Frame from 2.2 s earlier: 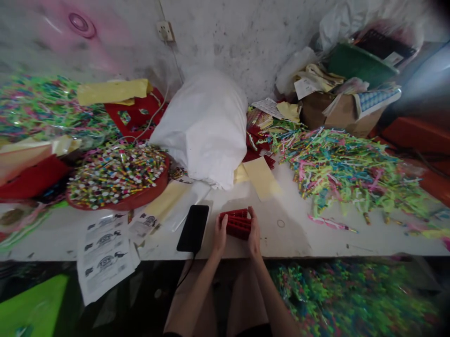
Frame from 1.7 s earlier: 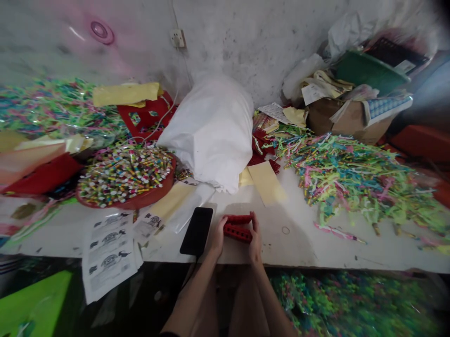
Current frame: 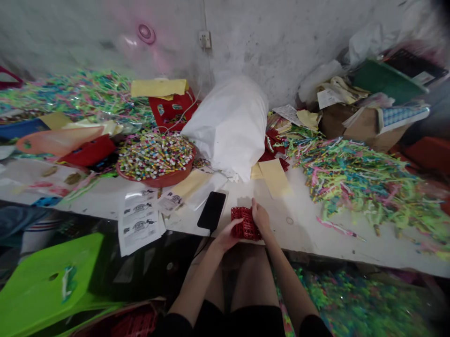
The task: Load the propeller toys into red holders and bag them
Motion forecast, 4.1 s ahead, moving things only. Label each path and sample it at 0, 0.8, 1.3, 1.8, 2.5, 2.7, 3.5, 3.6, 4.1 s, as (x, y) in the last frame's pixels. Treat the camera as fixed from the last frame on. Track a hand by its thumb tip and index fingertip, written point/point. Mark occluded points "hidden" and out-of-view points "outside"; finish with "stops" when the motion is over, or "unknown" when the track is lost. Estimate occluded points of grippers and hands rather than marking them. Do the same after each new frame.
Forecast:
red perforated holder: hidden (240, 211) (232, 211) (237, 215) (231, 212) (231, 213) (233, 216) stops
red perforated holder: (242, 222) (245, 218) (244, 217) (250, 219) (251, 219) (251, 219) (253, 223) stops
red perforated holder: (249, 226) (260, 223) (264, 226) (269, 227) (281, 223) (274, 223) (277, 227) stops
red perforated holder: hidden (272, 216) (287, 220) (311, 232) (311, 232) (311, 232) (310, 231) (309, 230) (306, 229)
left hand: (244, 220)/(251, 218) (248, 209)/(251, 211) (239, 203)/(243, 207) (241, 202)/(243, 202) (245, 213)/(239, 202) (245, 212)/(240, 202) (243, 212)/(241, 205) (243, 212)/(243, 205) (283, 242)/(283, 226)
right hand: (253, 200)/(249, 211) (259, 231)/(261, 209) (278, 238)/(277, 212) (261, 246)/(265, 221) (283, 229)/(295, 220) (276, 228)/(286, 220) (276, 233)/(287, 223) (275, 232)/(286, 222) (292, 233)/(305, 226)

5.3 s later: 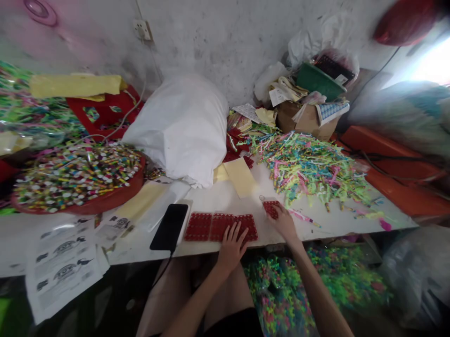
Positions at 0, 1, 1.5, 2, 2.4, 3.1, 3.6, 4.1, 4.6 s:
red perforated holder: (271, 209) (261, 228) (258, 233) (260, 228) stops
white printed label: (114, 228) (114, 228) (120, 229) (124, 229) (153, 212) (186, 277) (185, 282) (178, 277) (170, 298)
yellow backing sheet: hidden hidden hidden hidden hidden hidden (151, 265) (180, 269) (157, 243)
left hand: (247, 242)/(248, 228) (237, 239)/(229, 225) unknown
right hand: (268, 212)/(271, 205) (252, 232)/(260, 220) (250, 237)/(254, 223) (242, 245)/(245, 230) (216, 252)/(216, 235) (166, 280)/(162, 279) (164, 288)/(158, 292) (173, 294)/(155, 298) outside

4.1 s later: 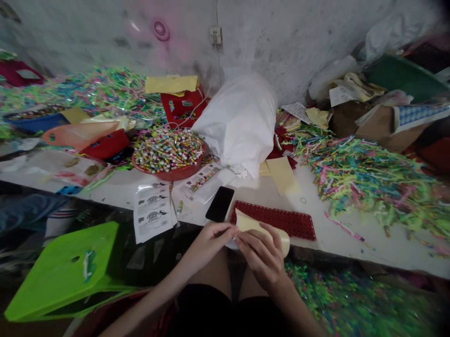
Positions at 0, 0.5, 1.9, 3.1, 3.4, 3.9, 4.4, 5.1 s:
red perforated holder: (242, 210) (242, 210) (242, 210) (242, 210) (242, 210) (242, 210) (259, 213) (258, 213)
white printed label: (235, 242) (233, 253) (266, 260) (262, 226) (259, 220) (259, 206) (294, 208) (265, 227)
yellow backing sheet: (259, 229) (222, 211) (194, 192) stops
left hand: (239, 229)/(240, 243) (219, 191)/(219, 195) (254, 254)/(250, 259) (255, 218)/(253, 225) (247, 212)/(245, 222) (248, 199)/(246, 205) (253, 207)/(249, 198) (250, 220)/(251, 219)
right hand: (246, 248)/(235, 245) (256, 288)/(249, 284) (271, 257)/(268, 234) (281, 221)/(277, 222) (271, 221)/(273, 215) (274, 209)/(277, 200) (301, 208)/(307, 197) (268, 217)/(279, 208)

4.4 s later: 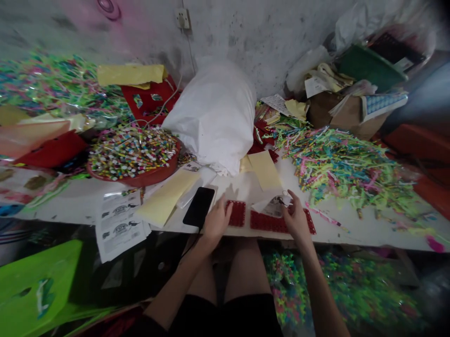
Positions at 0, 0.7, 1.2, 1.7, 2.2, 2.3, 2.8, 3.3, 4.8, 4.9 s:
red perforated holder: (236, 213) (232, 216) (223, 212) (223, 212) hidden hidden hidden hidden (228, 210) (228, 210)
white printed label: (274, 203) (247, 226) (232, 224) (232, 216) stops
left hand: (233, 207)/(229, 197) (231, 220)/(232, 219) (221, 222)/(222, 226) (221, 216)/(221, 220) (223, 216)/(223, 216) (222, 217)/(221, 216) (218, 218)/(218, 213) stops
right hand: (280, 203)/(286, 191) (249, 215)/(261, 204) (240, 213)/(244, 202) (245, 208)/(246, 199) (245, 206)/(245, 207) (244, 207)/(243, 208) (245, 214)/(243, 206) (247, 214)/(243, 211) stops

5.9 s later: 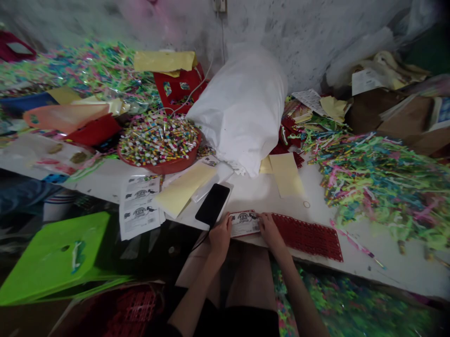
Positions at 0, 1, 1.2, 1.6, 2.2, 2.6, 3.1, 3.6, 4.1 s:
red perforated holder: (245, 225) (247, 228) (249, 231) (251, 237) (264, 245) (241, 249) (236, 239) (240, 241) (234, 234)
white printed label: (245, 223) (247, 226) (249, 230) (251, 235) (263, 246) (241, 261) (247, 243) (240, 261) (234, 207)
left hand: (230, 220)/(227, 213) (230, 224)/(233, 224) (233, 230)/(236, 231) (229, 234)/(237, 233) (224, 237)/(231, 242) (243, 265)/(247, 247) (232, 256)/(232, 245) (232, 269)/(234, 266) (225, 248)/(214, 210)
right hand: (260, 222)/(254, 216) (258, 217)/(256, 224) (261, 220)/(261, 231) (264, 225)/(264, 237) (282, 239)/(290, 257) (251, 258)/(256, 261) (251, 261)/(246, 251) (253, 280)/(248, 264) (248, 279)/(245, 247)

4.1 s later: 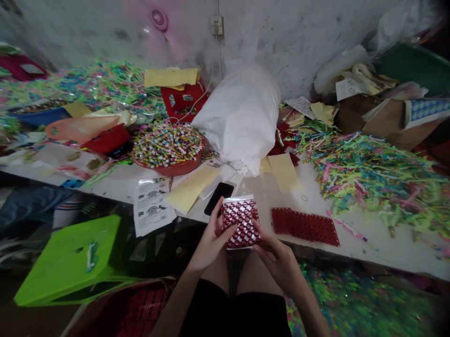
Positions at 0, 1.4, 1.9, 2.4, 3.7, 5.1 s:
red perforated holder: (240, 223) (243, 267) (252, 197) stops
white printed label: (240, 199) (244, 243) (244, 193) stops
sheet of printed labels: (153, 205) (153, 205) (152, 206) (152, 207) (144, 193) (140, 206)
left hand: (236, 224)/(224, 198) (226, 243)/(229, 244) unknown
right hand: (256, 250)/(252, 224) (241, 245)/(249, 247) unknown

